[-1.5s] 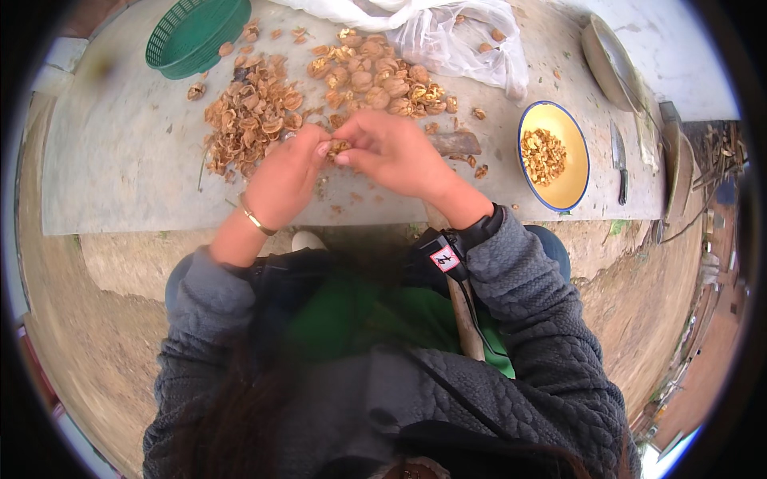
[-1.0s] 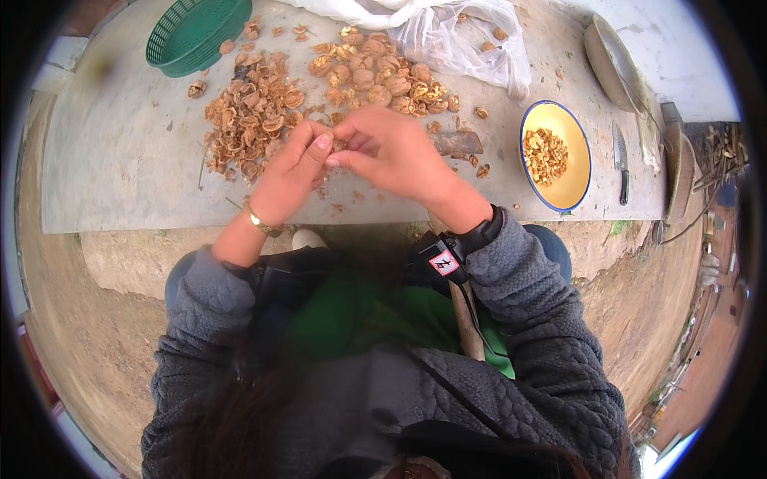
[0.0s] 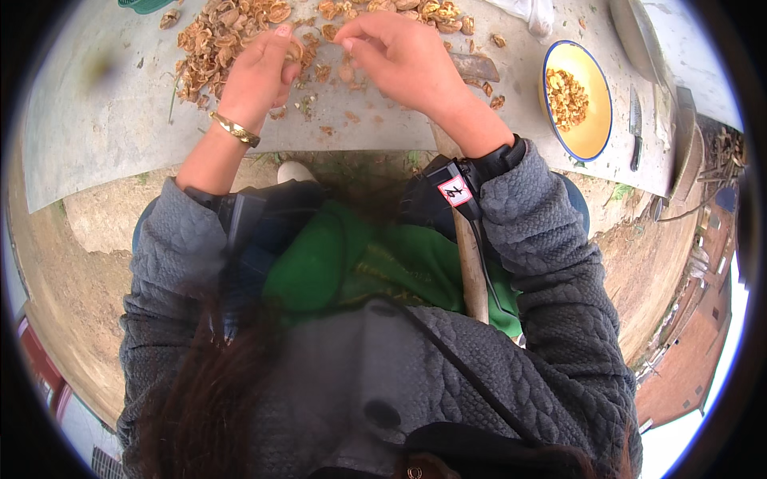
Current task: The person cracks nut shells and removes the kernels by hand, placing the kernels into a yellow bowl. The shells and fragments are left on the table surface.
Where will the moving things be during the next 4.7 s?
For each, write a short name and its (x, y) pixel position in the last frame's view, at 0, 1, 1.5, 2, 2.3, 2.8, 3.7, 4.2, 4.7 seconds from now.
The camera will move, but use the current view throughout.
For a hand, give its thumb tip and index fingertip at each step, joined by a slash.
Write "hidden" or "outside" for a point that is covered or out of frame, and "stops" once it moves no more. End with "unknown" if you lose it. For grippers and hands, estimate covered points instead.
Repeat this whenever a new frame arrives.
cracked walnut piece: (292, 51) (325, 49) (323, 55) (340, 35) (332, 44) (323, 59) (318, 57) (333, 26) hidden
left hand: (285, 27)/(298, 43) (321, 52)/(335, 55) (316, 60)/(329, 57) (304, 41)/(308, 31) (335, 49)/(331, 42) (321, 65)/(324, 54) (318, 73)/(334, 42) (265, 36)/(306, 23) (247, 6)/outside
right hand: (350, 40)/(345, 32) (336, 72)/(319, 34) (342, 69)/(316, 41) (350, 43)/(340, 22) (345, 54)/(338, 33) (339, 64)/(341, 50) (344, 63)/(344, 48) (355, 48)/(350, 16) (359, 26)/(317, 40)

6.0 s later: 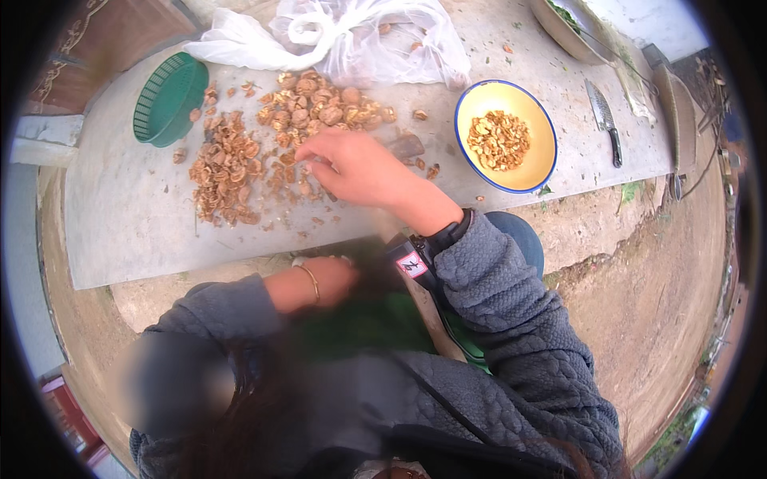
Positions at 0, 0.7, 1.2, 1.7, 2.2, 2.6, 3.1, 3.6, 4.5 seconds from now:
left hand: (341, 290)/(346, 280) (261, 182)/(264, 163) (262, 185)/(271, 172) (266, 183)/(274, 172) (259, 172)/(263, 166) (282, 175)/(285, 169) (317, 156)/(311, 129) (273, 197)/(257, 181) (273, 193)/(263, 183)
right hand: (312, 167)/(303, 158) (271, 185)/(250, 162) (273, 194)/(261, 175) (275, 189)/(270, 171) (277, 192)/(262, 163) (485, 108)/(494, 94) (325, 145)/(326, 139) (273, 192)/(265, 177) (269, 184)/(269, 182)

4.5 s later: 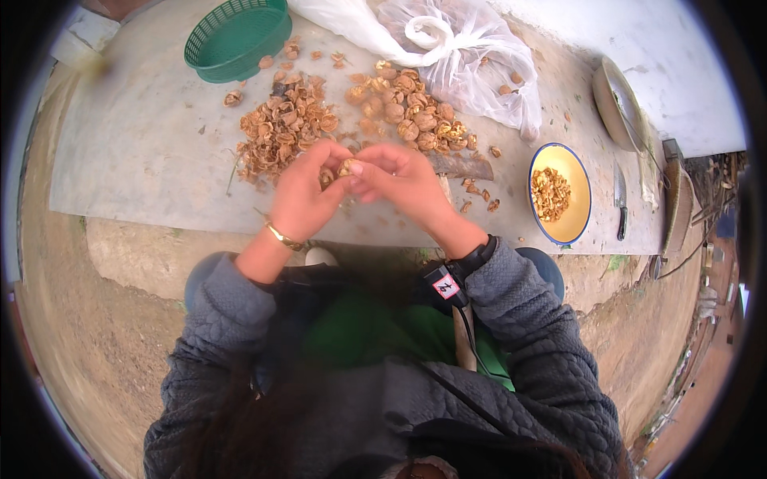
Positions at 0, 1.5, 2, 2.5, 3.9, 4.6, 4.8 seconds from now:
left hand: (357, 178)/(347, 163) (330, 161)/(344, 152) (327, 156)/(343, 156) (326, 153)/(344, 152) (335, 157)/(350, 154) (338, 160)/(353, 155) (332, 154)/(346, 152)
right hand: (358, 167)/(352, 165) (354, 170)/(359, 155) (353, 175)/(352, 157) (366, 163)/(366, 148) (356, 175)/(354, 159) (358, 171)/(357, 163) (361, 165)/(361, 158)

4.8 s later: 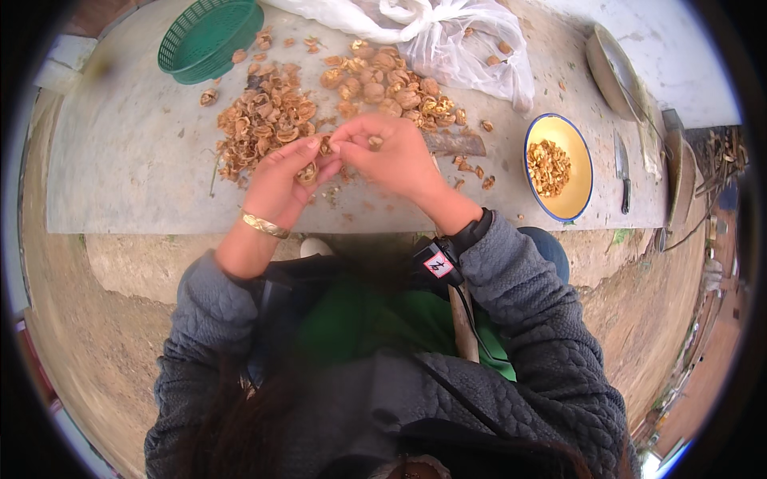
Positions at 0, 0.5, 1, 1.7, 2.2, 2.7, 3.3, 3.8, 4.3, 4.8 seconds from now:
cracked walnut: (315, 160) (313, 163) (312, 173) (281, 156) (310, 173) (305, 172) (345, 158) (342, 161) (342, 154) (324, 149)
left hand: (309, 142)/(324, 139) (310, 142)/(322, 139) (313, 145)/(328, 144) (273, 133)/(288, 125) (309, 152)/(342, 122) (303, 148)/(329, 133) (346, 164)/(351, 120) (337, 151)/(341, 142) (340, 155)/(344, 152) (321, 145)/(328, 137)
right hand: (340, 152)/(339, 143) (338, 151)/(336, 142) (341, 157)/(340, 153) (575, 98)/(567, 113) (452, 115)/(447, 102) (398, 129)/(394, 119) (377, 149)/(366, 137) (344, 143)/(346, 138) (349, 135)/(351, 140) (352, 123)/(349, 124)

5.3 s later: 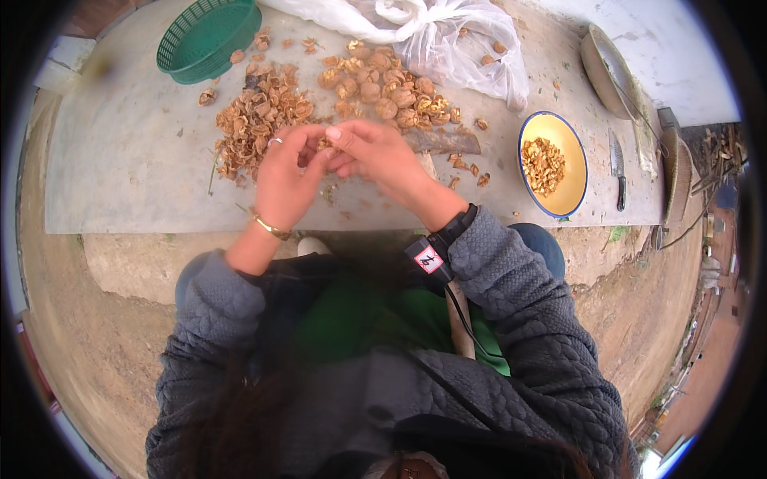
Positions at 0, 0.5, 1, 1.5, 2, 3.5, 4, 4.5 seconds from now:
cracked walnut: (324, 144) (327, 143) (317, 134) (315, 139) (294, 120) (341, 156) (340, 147) (337, 147)
left hand: (328, 152)/(325, 136) (323, 152)/(321, 134) (314, 140)/(311, 122) (319, 152)/(315, 126) (289, 124)/(291, 107) (337, 173)/(353, 138) (338, 164)/(346, 128) (336, 163)/(342, 128)
right hand: (332, 135)/(325, 142) (344, 133)/(330, 137) (340, 137)/(323, 133) (336, 132)/(321, 144) (360, 111)/(323, 140) (347, 147)/(341, 159) (352, 154)/(355, 149) (350, 158)/(352, 147)

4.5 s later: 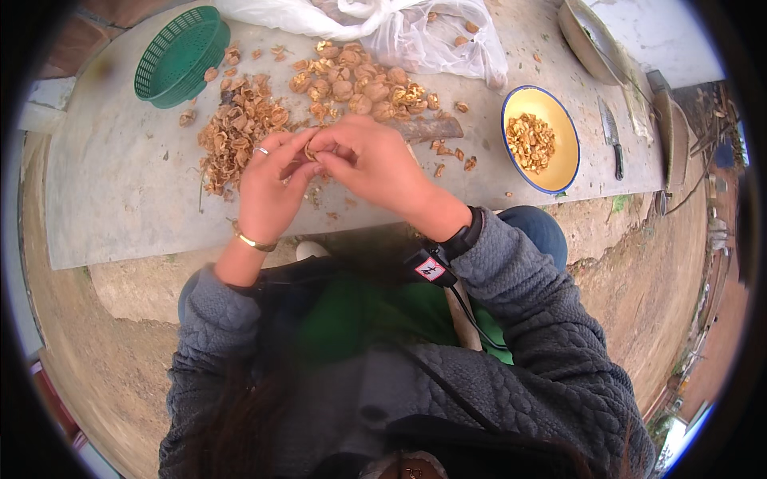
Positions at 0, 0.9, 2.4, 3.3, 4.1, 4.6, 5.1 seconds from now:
wooden-handled hammer: (422, 129) (422, 129) (422, 129) (417, 133) (435, 141) stops
cracked walnut: (312, 151) (262, 141) hidden hidden hidden hidden hidden
cracked walnut: hidden hidden hidden hidden (305, 143) (300, 172) (303, 164)
left hand: (315, 166)/(315, 130) (268, 155)/(264, 125) (266, 128)/(267, 118) (312, 121)/(315, 108) (310, 157)/(305, 128) (309, 186)/(305, 158) (308, 178)/(307, 148)
right hand: (324, 159)/(325, 149) (449, 76)/(439, 60) (510, 89)/(514, 84) (394, 158)/(374, 133) (328, 140)/(324, 147) (307, 174)/(305, 170) (317, 153)/(310, 157)

